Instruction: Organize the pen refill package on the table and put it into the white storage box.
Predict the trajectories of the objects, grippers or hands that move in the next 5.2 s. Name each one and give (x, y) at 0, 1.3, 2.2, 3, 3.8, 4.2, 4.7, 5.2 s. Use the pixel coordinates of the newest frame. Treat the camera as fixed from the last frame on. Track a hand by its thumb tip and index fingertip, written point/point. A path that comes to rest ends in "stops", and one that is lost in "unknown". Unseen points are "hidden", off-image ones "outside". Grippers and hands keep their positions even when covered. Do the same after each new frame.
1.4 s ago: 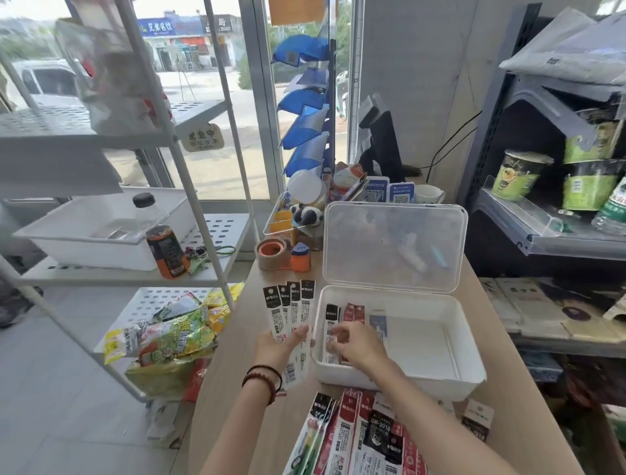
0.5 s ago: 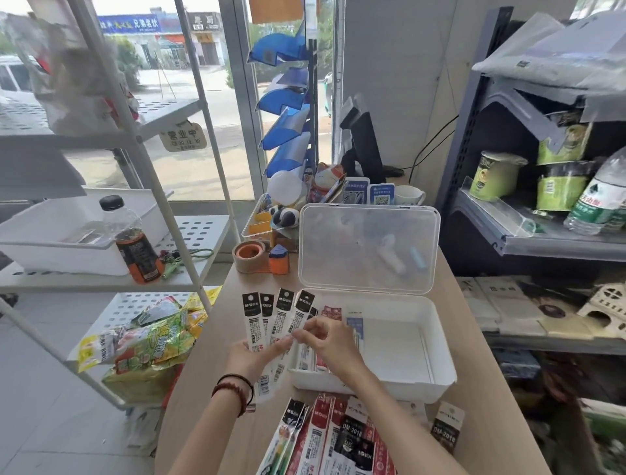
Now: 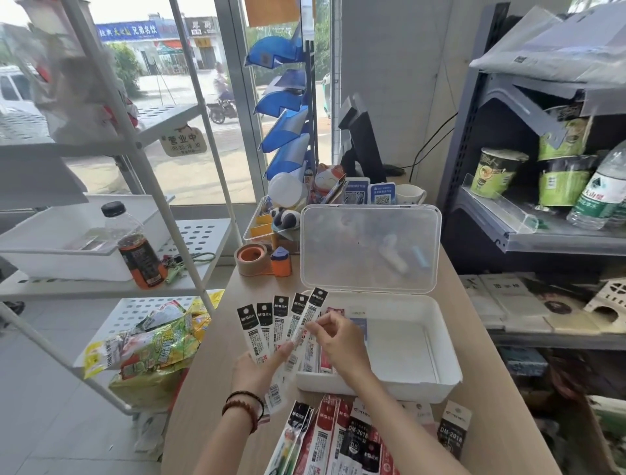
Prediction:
bunch of black-topped refill packs: (271, 338) (259, 341) (254, 338) (256, 331) (247, 334) (243, 342) (253, 331) (284, 330)
black-topped white refill pack: (304, 325) (308, 338) (308, 338) (311, 340) (309, 329) hidden hidden hidden
black-topped white refill pack: (291, 326) (279, 333) (275, 333) (280, 326) (321, 323) (308, 333) stops
black-topped white refill pack: hidden hidden hidden hidden hidden hidden (263, 325) (297, 324)
left hand: (294, 345)/(287, 347) (281, 353)/(274, 352) (276, 349)/(268, 346) (280, 338)/(270, 339) (270, 330)/(264, 337) (252, 339)/(248, 338) (263, 326)/(259, 323) (294, 323)/(294, 320)
right hand: (305, 322)/(310, 328) (308, 346)/(308, 323) (299, 341)/(302, 326) (306, 334)/(309, 316) (328, 314)/(329, 316) (309, 339)/(315, 318) (303, 327)/(305, 323) (299, 324)/(303, 328)

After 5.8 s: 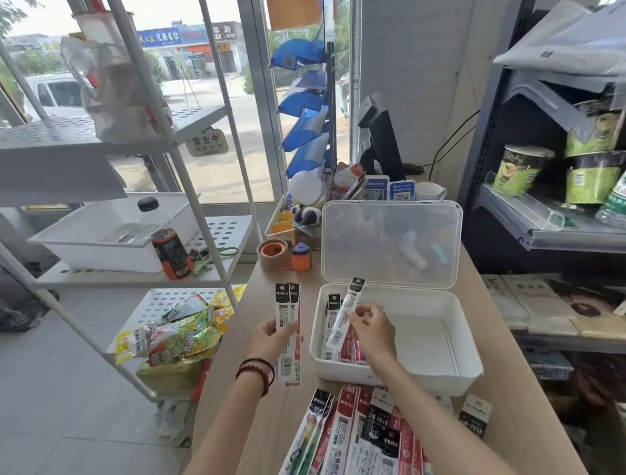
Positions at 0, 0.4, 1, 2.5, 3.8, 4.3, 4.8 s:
bunch of black-topped refill packs: (288, 331) (284, 334) (303, 310) (325, 331) hidden hidden hidden
black-topped white refill pack: (343, 319) (330, 327) (337, 330) (337, 330) hidden hidden hidden
red refill pack: (296, 338) (297, 343) (317, 329) (361, 339) (358, 335) stops
black-topped white refill pack: (294, 328) (288, 330) (308, 308) (333, 330) (340, 325) (333, 334) (337, 337)
black-topped white refill pack: (284, 331) (278, 335) (297, 311) (319, 331) (295, 332) (296, 338) (325, 321)
left hand: (296, 322)/(296, 320) (292, 322)/(291, 325) (311, 302)/(309, 298) (332, 324)/(326, 323) (308, 323)/(303, 315) (312, 330)/(300, 317) (342, 318)/(330, 306)
right hand: (351, 309)/(355, 310) (329, 331)/(337, 320) (336, 306)/(336, 308) (353, 331)/(356, 326) (344, 322)/(349, 314) (335, 331)/(338, 330) (324, 339)/(331, 329)

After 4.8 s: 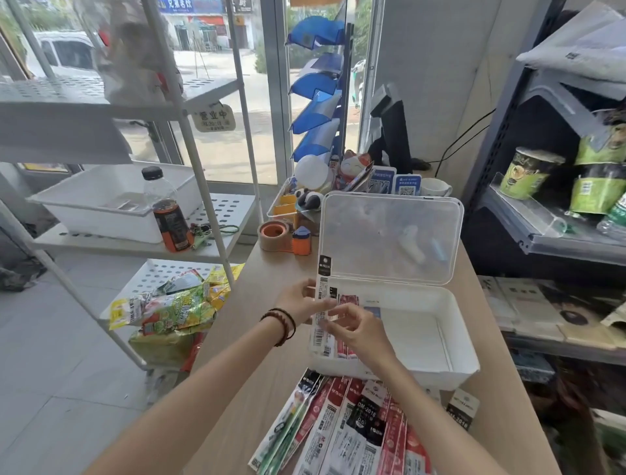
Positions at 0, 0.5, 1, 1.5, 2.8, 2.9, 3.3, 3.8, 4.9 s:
black-topped white refill pack: (321, 305) (326, 318) (325, 313) stops
bunch of red and black refill packs: (337, 426) (337, 426) (337, 426) (337, 426) (357, 428) (363, 434) (350, 428) (343, 430) (321, 430)
left hand: (338, 303)/(327, 291) (303, 315)/(300, 306) (282, 360)/(282, 360) (280, 374)/(285, 369) (375, 456)/(317, 386) (383, 469)/(317, 388) (355, 443)/(322, 389) (351, 442)/(322, 390) (319, 422)/(320, 417)
right hand: (319, 322)/(326, 313) (324, 331)/(331, 316) (319, 325)/(321, 320) (319, 318)/(330, 301) (393, 455)/(406, 411) (395, 456)/(408, 414) (390, 453)/(406, 414) (384, 441)/(401, 399) (331, 417)/(345, 381)

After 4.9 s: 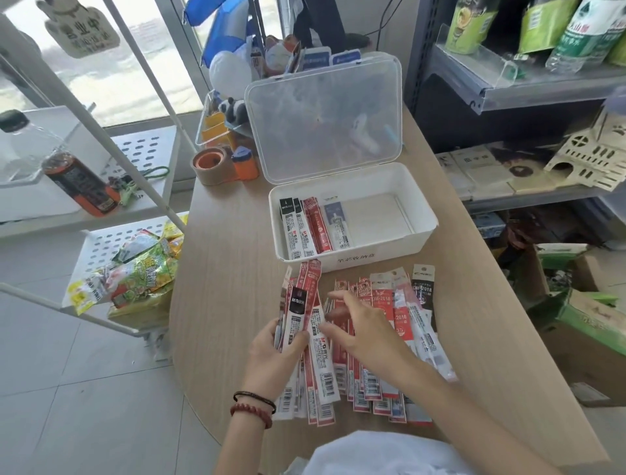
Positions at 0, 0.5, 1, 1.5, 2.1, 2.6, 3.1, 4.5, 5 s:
bunch of red and black refill packs: (303, 341) (305, 341) (302, 327) (331, 255) (286, 224) (246, 235) (246, 241) (265, 224) (295, 224)
red-topped white refill pack: (322, 353) (325, 354) (324, 327) (352, 257) (314, 209) (297, 221) (291, 229) (300, 234) hidden
red refill pack: hidden hidden hidden hidden (299, 223) (256, 237) (252, 236) (274, 226) (309, 207)
left hand: (307, 331)/(307, 326) (321, 343)/(314, 336) (323, 326)/(317, 317) (355, 251)/(347, 245) (309, 213)/(301, 215) (259, 225)/(255, 228) (255, 222)/(253, 228) (277, 212)/(267, 220) (306, 217)/(297, 218)
right hand: (317, 323)/(323, 288) (312, 324)/(318, 309) (317, 310)/(323, 306) (353, 243)/(358, 235) (314, 207)/(320, 205) (296, 214)/(303, 209) (283, 221)/(293, 215) (282, 213)/(287, 214) (305, 213)/(309, 204)

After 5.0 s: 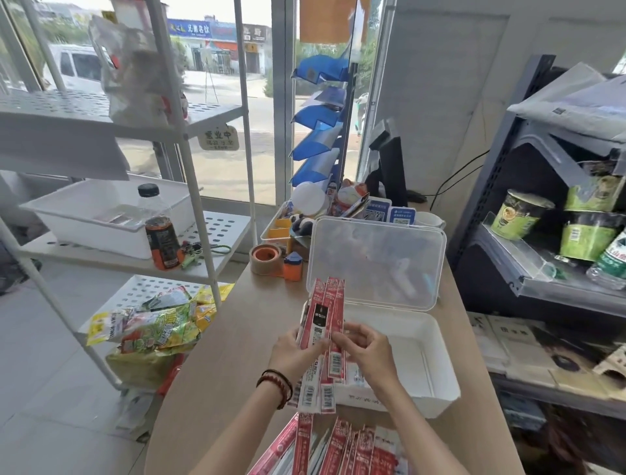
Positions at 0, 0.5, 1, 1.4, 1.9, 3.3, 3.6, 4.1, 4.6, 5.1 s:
bunch of red and black refill packs: (319, 343) (310, 346) (310, 346) (310, 346) (307, 345) (315, 346) (312, 346) (308, 346) (305, 347) (295, 333)
red refill pack: (336, 333) (337, 341) (338, 348) (338, 347) (338, 347) hidden hidden hidden hidden hidden
red refill pack: (328, 367) (325, 363) (329, 364) (330, 364) (346, 345) (336, 355) (336, 355) (336, 355) hidden hidden
red refill pack: hidden hidden hidden hidden hidden (334, 319) (334, 321) (349, 325) (334, 348) (328, 354)
black-topped white refill pack: hidden hidden hidden hidden hidden hidden hidden hidden (313, 357) (309, 342)
left hand: (331, 340)/(322, 337) (323, 335)/(315, 338) (322, 334)/(317, 340) (321, 334)/(317, 339) (325, 335)/(313, 342) (333, 341)/(328, 347) (333, 339)/(328, 345) (329, 333)/(319, 338) (323, 335)/(318, 339) (308, 320)/(310, 326)
right hand: (332, 336)/(338, 328) (330, 353)/(339, 326) (334, 361)/(340, 344) (320, 347)/(326, 336) (343, 335)/(348, 331) (331, 327)/(331, 331) (333, 330)/(332, 332) (355, 323)/(355, 324) (342, 355)/(346, 350) (327, 324)/(331, 325)

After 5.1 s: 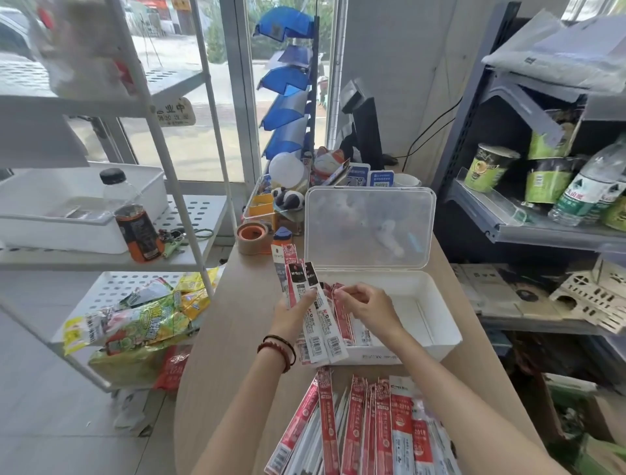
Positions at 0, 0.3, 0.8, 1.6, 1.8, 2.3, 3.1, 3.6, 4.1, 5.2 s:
bunch of red and black refill packs: (305, 306) (300, 310) (285, 317) (279, 314) (289, 312) (294, 320) (280, 322) (281, 321) (279, 320) (286, 333)
black-topped white refill pack: hidden hidden (300, 322) (295, 317) (310, 314) (338, 305) (318, 308) (316, 312) (318, 309) hidden
black-topped white refill pack: (307, 313) (304, 319) (288, 325) (282, 323) (296, 323) (300, 327) (285, 329) (286, 326) (284, 327) (320, 316)
left hand: (316, 291)/(318, 296) (314, 295)/(314, 299) (301, 302)/(294, 308) (297, 299)/(286, 305) (309, 298)/(302, 303) (317, 304)/(313, 312) (299, 308)/(294, 311) (299, 305)/(296, 312) (296, 303)/(293, 311) (300, 328)/(300, 326)
right hand: (335, 292)/(337, 292) (320, 317)/(327, 311) (330, 301)/(335, 294) (318, 298)/(321, 295) (316, 306)/(317, 305) (338, 304)/(340, 306) (315, 305)/(322, 287) (312, 310)/(317, 291) (298, 330)/(302, 308) (317, 316)/(325, 300)

